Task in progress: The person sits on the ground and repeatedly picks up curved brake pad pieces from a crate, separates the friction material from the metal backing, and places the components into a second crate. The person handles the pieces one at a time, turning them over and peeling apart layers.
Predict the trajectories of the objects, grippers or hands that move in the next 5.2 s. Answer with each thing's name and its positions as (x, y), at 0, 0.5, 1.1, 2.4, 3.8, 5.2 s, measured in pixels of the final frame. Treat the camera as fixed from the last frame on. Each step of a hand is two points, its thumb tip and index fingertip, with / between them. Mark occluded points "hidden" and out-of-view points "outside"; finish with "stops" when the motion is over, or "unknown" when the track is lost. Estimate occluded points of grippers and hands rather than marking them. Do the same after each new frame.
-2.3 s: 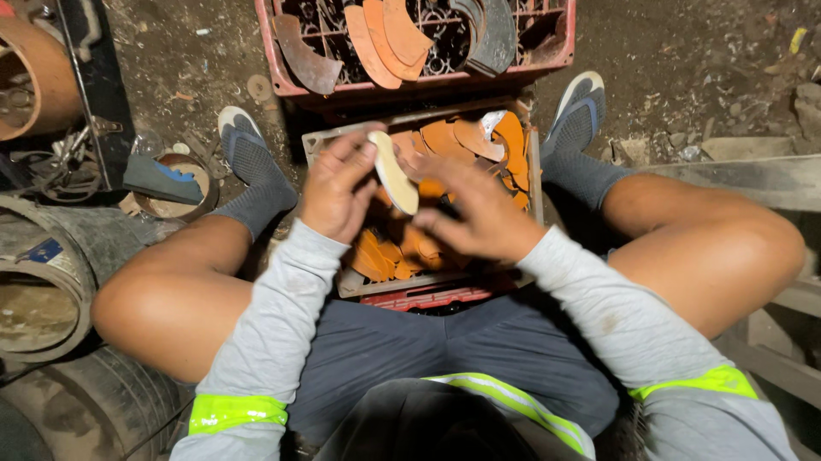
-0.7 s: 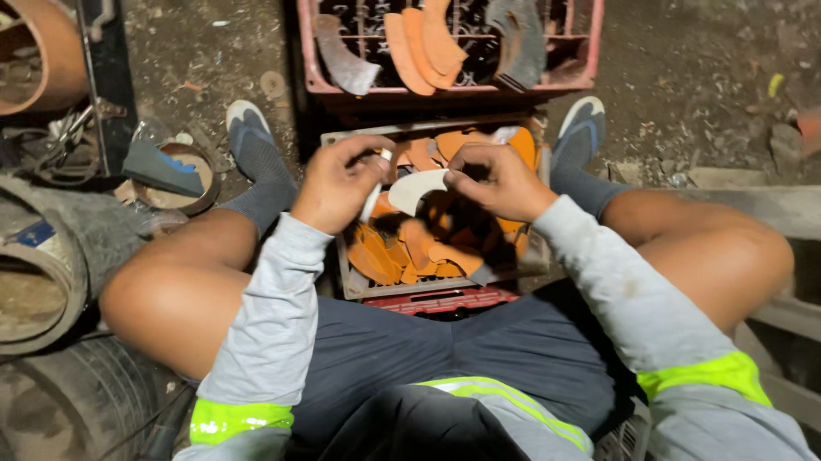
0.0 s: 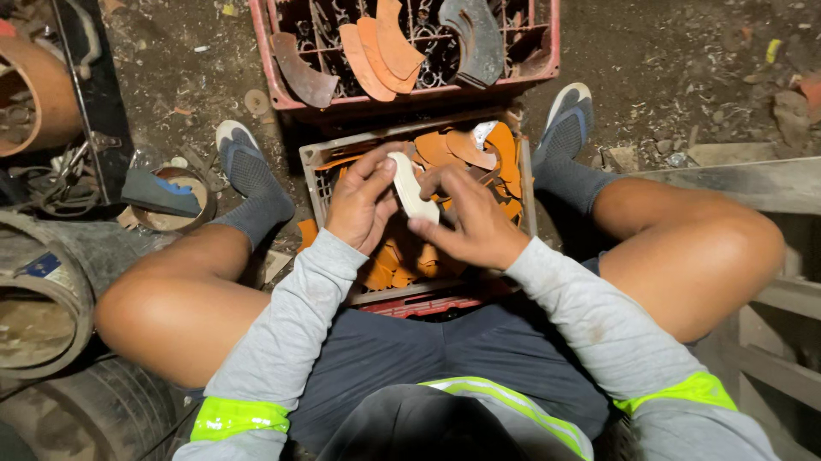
stack of white curved pieces: (408, 188) (409, 187) (417, 174) (433, 151) (536, 52) (536, 52)
single white curved piece: (413, 192) (404, 190) (401, 204) (398, 202) (412, 185) (486, 179)
left hand: (390, 164)/(402, 149) (392, 165)/(396, 147) (389, 166)/(397, 143) (387, 165)/(394, 145) (385, 164)/(389, 158) (362, 270)/(369, 243)
right hand: (419, 219)/(432, 193) (420, 224)/(422, 199) (432, 211)/(431, 186) (445, 189)/(451, 164) (429, 205)/(428, 190) (485, 211)/(479, 192)

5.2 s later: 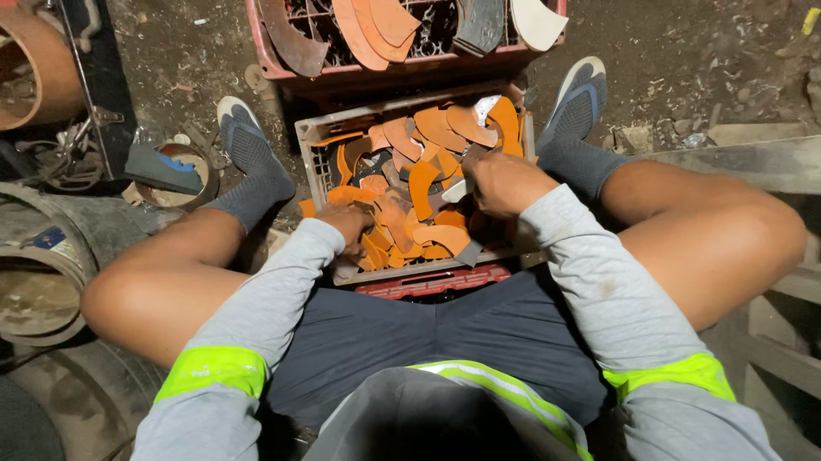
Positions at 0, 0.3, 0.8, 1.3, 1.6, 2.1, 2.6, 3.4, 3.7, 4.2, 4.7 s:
orange curved piece: (421, 186) (421, 186) (410, 180) (449, 150) (451, 144) (427, 165) (415, 169) (397, 161) (402, 162) (424, 149) (422, 149)
brown-orange curved piece: hidden hidden (396, 207) (400, 206) (395, 176) (419, 186) (410, 173) (392, 165) (396, 166) (400, 163) (406, 160)
left hand: (359, 254)/(367, 227) (361, 240)/(374, 223) (390, 195)/(393, 181) (383, 219)/(381, 202) (394, 202)/(385, 189) (387, 171)/(398, 177) (383, 146)/(396, 133) (368, 142)/(386, 125) (369, 142)/(376, 128) (361, 139)/(368, 134) (360, 142)/(367, 140)
right hand: (483, 193)/(478, 174) (462, 182)/(460, 156) (425, 189)/(430, 177) (468, 160)/(473, 145) (469, 154)/(477, 142) (445, 158)/(449, 153) (416, 181)/(429, 167) (414, 199)/(419, 177) (415, 190)/(417, 174) (444, 149)/(448, 150) (443, 154)/(441, 156)

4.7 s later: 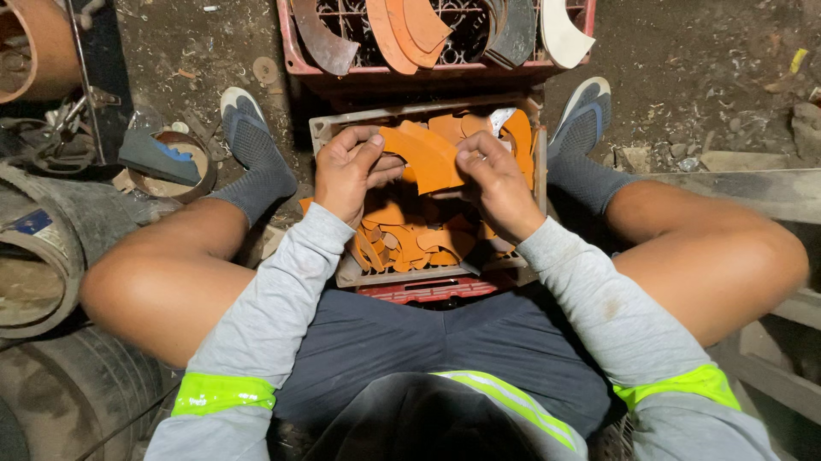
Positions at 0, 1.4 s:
orange curved piece: (439, 151) (430, 188)
brown-orange curved piece: (421, 161) (384, 190)
left hand: (376, 140)/(382, 138) (386, 166)/(392, 149)
right hand: (461, 159)/(458, 160) (447, 209)/(466, 193)

